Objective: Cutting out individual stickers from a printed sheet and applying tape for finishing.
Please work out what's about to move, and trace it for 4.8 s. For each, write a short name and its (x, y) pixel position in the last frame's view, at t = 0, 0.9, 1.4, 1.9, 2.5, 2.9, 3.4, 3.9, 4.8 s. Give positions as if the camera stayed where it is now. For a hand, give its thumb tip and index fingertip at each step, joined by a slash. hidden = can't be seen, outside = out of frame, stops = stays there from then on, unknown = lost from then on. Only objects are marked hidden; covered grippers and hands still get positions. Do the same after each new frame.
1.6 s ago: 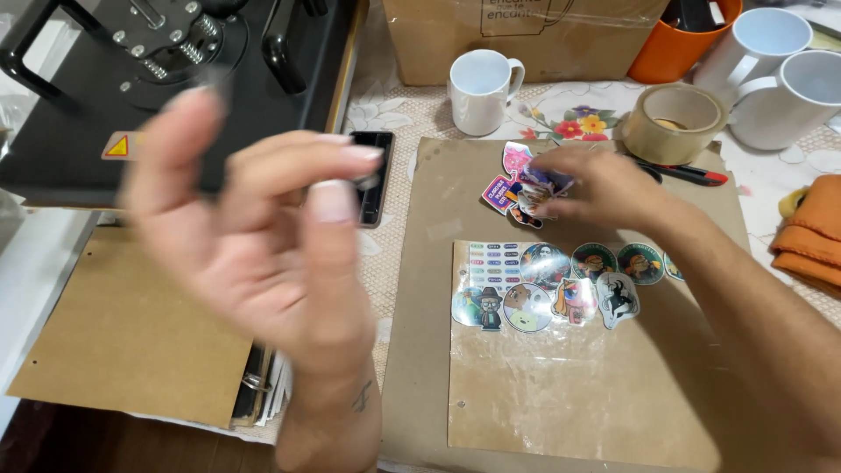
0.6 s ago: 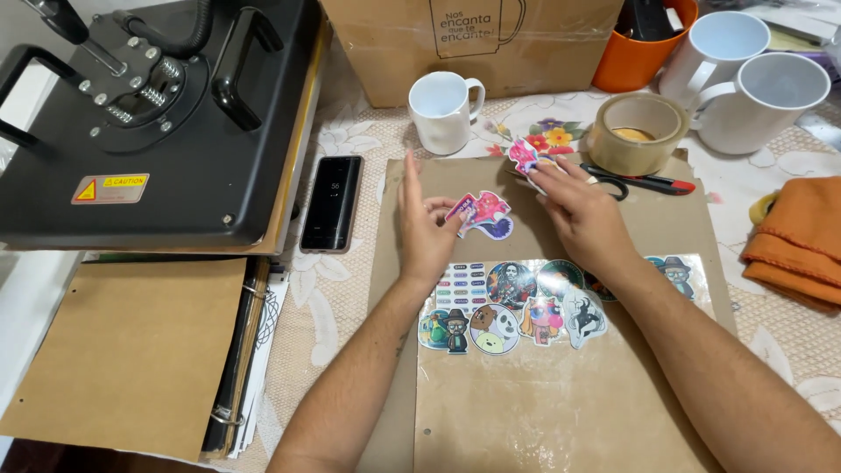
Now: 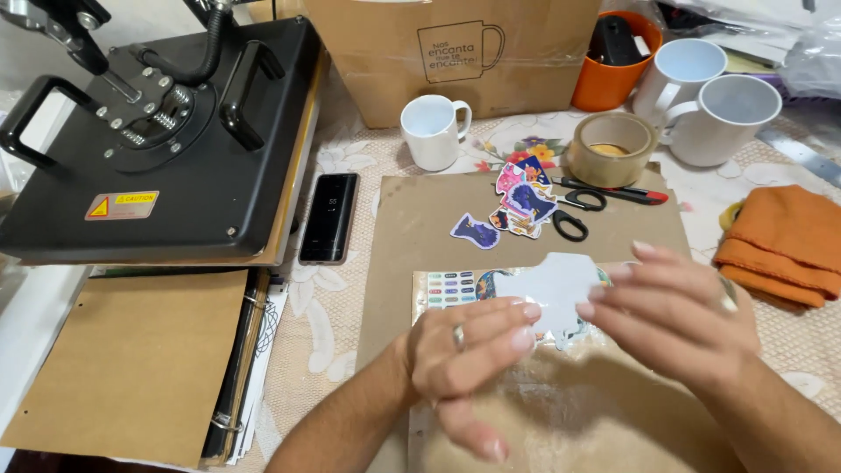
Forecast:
pink sticker with purple text box: (552, 292) (573, 323) (606, 303) (624, 317) stops
purple silhouette sticker: (474, 231) (474, 231) (474, 231) (474, 231) (474, 231) (474, 231) (470, 235) (467, 248) (564, 377)
left hand: (495, 440)/(507, 368) (550, 440)/(539, 426) (556, 312)/(498, 237) (585, 368)/(589, 294) (596, 400)/(608, 302) (555, 305)/(561, 299) (419, 258)/(420, 245) (447, 309)/(430, 290) (534, 387)/(549, 379)
right hand: (602, 315)/(584, 301) (617, 354)/(585, 354) (637, 307)/(638, 298) (634, 310)/(647, 295) (609, 305)/(653, 294) (673, 264)/(690, 272) (477, 236)/(451, 218) (510, 253)/(502, 255) (597, 375)/(592, 363)

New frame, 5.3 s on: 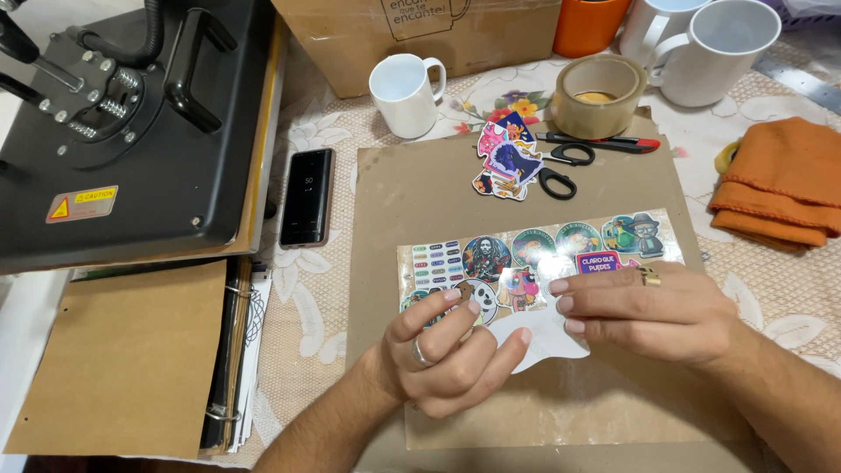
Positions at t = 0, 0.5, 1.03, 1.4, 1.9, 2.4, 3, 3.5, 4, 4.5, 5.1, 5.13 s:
purple silhouette sticker: (541, 338) (616, 250) (669, 267) (664, 267) (662, 264) (655, 261) (649, 258) hidden hidden hidden hidden hidden
left hand: (515, 344)/(525, 336) (565, 256)/(571, 251) (647, 255)/(641, 258) (642, 253)/(637, 256) (628, 241)/(631, 228) (598, 363)/(611, 306) (596, 362)/(614, 302) (602, 359)/(614, 308) (607, 362)/(615, 312) (528, 238)/(517, 253) (409, 53)/(417, 56) (419, 47)/(423, 50)
right hand: (574, 331)/(575, 322) (733, 283)/(724, 244) (676, 307)/(681, 294) (685, 314)/(666, 294) (668, 313)/(663, 293) (664, 282)/(651, 258) (663, 282)/(651, 281) (456, 138)/(462, 147) (427, 111)/(434, 114) (417, 78)/(420, 85) (427, 91)/(426, 98) (428, 94)/(426, 101)

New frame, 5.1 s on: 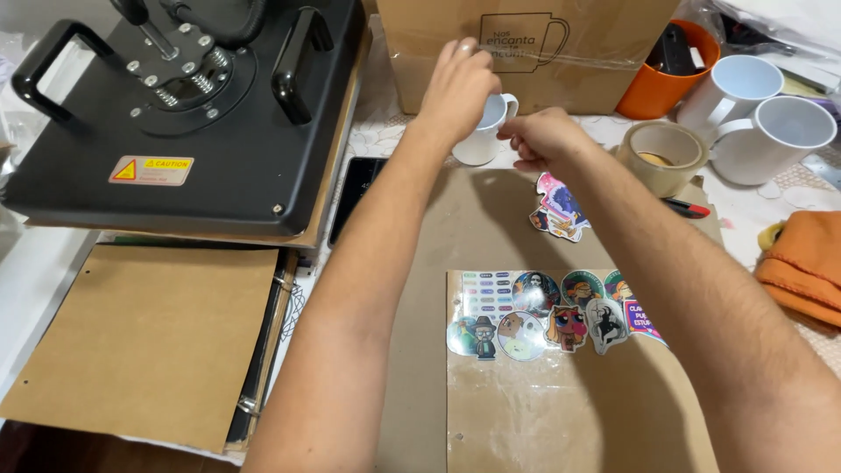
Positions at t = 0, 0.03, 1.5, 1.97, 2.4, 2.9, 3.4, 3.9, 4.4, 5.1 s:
strip of clear tape: hidden hidden (503, 96) (599, 266) (646, 351) (663, 288) (675, 319) (692, 311) (677, 310) (670, 314)
left hand: (487, 92)/(493, 96) (496, 88)/(498, 91) (507, 92)/(499, 91) (609, 281)/(578, 262) (647, 388)/(609, 348) (599, 278)/(595, 288) (648, 336)/(669, 348) (644, 332)/(658, 319) (642, 308)/(645, 257) (637, 305)/(655, 288)
right hand: (503, 131)/(498, 137) (503, 133)/(497, 139) (517, 133)/(507, 92) (662, 219)/(610, 246) (658, 333)/(640, 330) (739, 301)/(725, 296) (717, 306)/(689, 311) (727, 314)/(729, 302) (702, 346)/(713, 310) (753, 334)/(708, 329)

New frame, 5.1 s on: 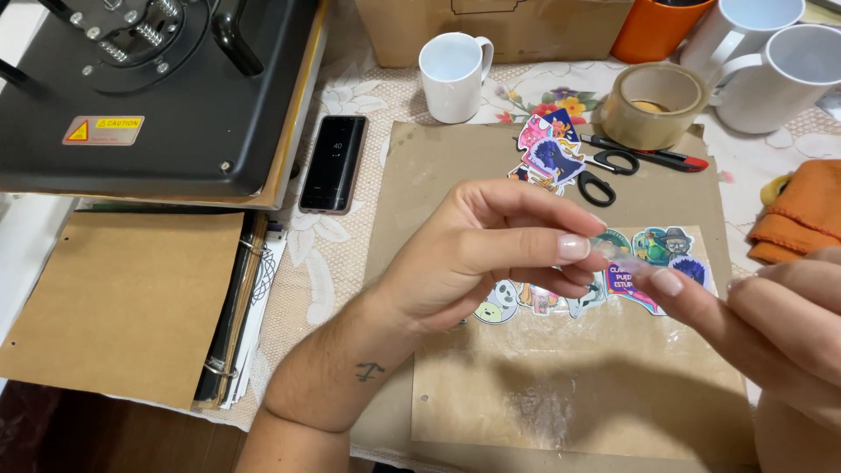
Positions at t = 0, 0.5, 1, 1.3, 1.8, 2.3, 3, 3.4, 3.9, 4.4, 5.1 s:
black-handled scissors: (589, 166) (589, 166) (589, 166) (589, 166) (593, 180) (672, 183) (604, 243) (608, 237) (596, 222) (658, 190) (630, 197)
strip of clear tape: (619, 258) (624, 273) (620, 240) (593, 197) (608, 107) (562, 140) (612, 180) (597, 179) (581, 109) (529, 79) (412, 52)
left hand: (571, 244)/(596, 226) (601, 301)/(621, 199) (595, 251)/(598, 220) (571, 208)/(566, 189) (577, 221)/(586, 127) (550, 182)/(552, 151) (575, 190)/(588, 172) (576, 190)/(584, 168) (553, 164)/(569, 124) (512, 138)/(507, 87) (446, 169)/(361, 97)
right hand: (716, 281)/(663, 275) (674, 303)/(683, 270) (642, 243)/(649, 223) (671, 149)/(678, 125) (601, 188)/(596, 155) (705, 217)/(690, 190) (545, 290)/(581, 276) (552, 270)/(595, 278) (571, 235)/(611, 230) (672, 225)/(674, 185) (556, 194)/(532, 128)

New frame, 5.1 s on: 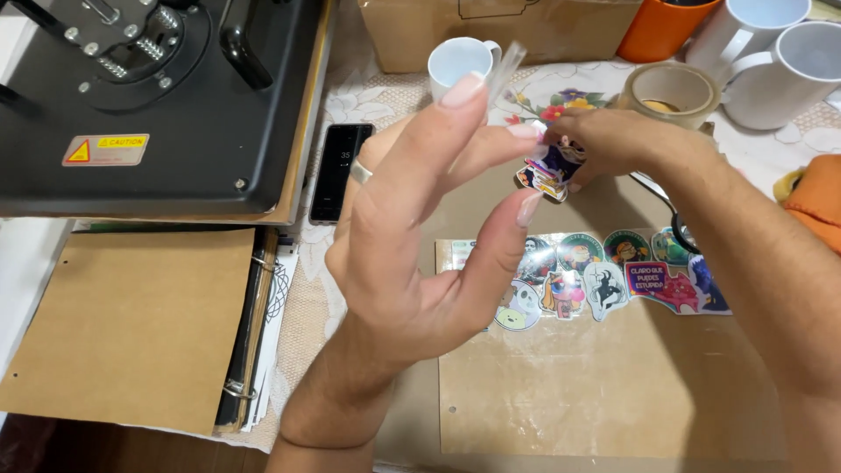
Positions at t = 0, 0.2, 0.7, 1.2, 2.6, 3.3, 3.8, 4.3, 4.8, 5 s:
blue and orange square sticker: (581, 128) (577, 128) (571, 127) (663, 165) hidden (468, 378) (453, 353) (457, 349) (460, 350) (469, 354)
strip of clear tape: (503, 70) (512, 49) (466, 63) hidden (495, 90) hidden hidden hidden hidden hidden
left hand: (524, 186)/(457, 118) (527, 183)/(453, 99) (519, 195)/(423, 109) (585, 266)/(636, 246) (613, 233)/(548, 111) (471, 352)/(461, 261) (457, 380)/(432, 299) (457, 377)/(463, 339) (454, 378)/(471, 339) (465, 365)/(469, 318)
right hand: (573, 194)/(546, 129) (572, 190)/(552, 138) (572, 149)/(578, 122) (673, 127)/(670, 145) (680, 254)/(694, 240) (488, 352)/(484, 336) (483, 340)/(491, 309) (479, 335)/(493, 312) (563, 253)/(569, 236) (693, 218)/(675, 184)

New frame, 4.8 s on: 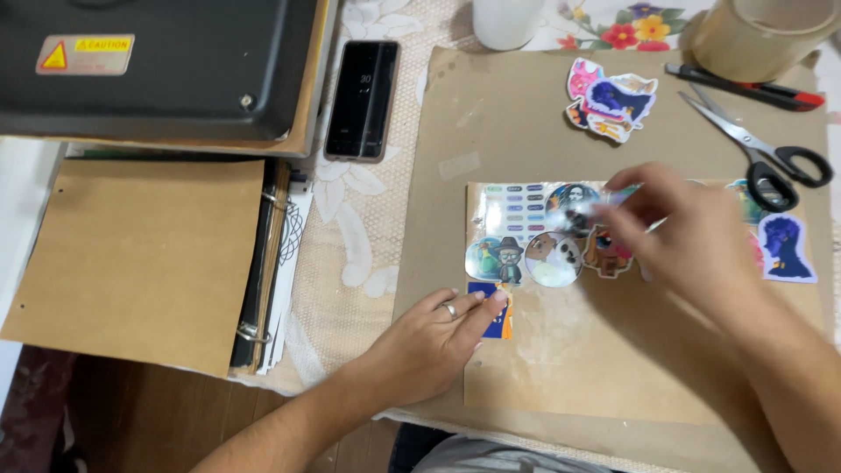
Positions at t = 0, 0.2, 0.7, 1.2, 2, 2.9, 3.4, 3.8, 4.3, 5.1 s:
blue and orange square sticker: (489, 310) (499, 315) (518, 339) stops
pink sticker with purple text box: (583, 78) (583, 78) (583, 78) (583, 78) (583, 78) (583, 78) (587, 39) outside outside outside
bunch of colorful cut-out stickers: (612, 104) (612, 104) (612, 104) (612, 104) (612, 104) (619, 106) (649, 101) stops
black-handled scissors: (746, 139) (745, 144) outside (811, 225) (788, 154) (812, 137) (825, 127) stops
strip of clear tape: hidden hidden (751, 161) (795, 119) (837, 41) outside outside hidden hidden hidden
left hand: (474, 336)/(496, 297) (489, 324)/(496, 276) (700, 180)/(719, 160) (757, 135)/(778, 110) (778, 115)/(820, 51) (691, 75)/outside (678, 120)/outside (724, 179)/(813, 164) outside outside
right hand: (608, 207)/(617, 188) (760, 173)/(745, 132) (791, 186)/(820, 136) (672, 272)/(712, 234) (762, 168)/(784, 166) (627, 111)/(613, 87) (593, 50)/(588, 32) outside outside outside

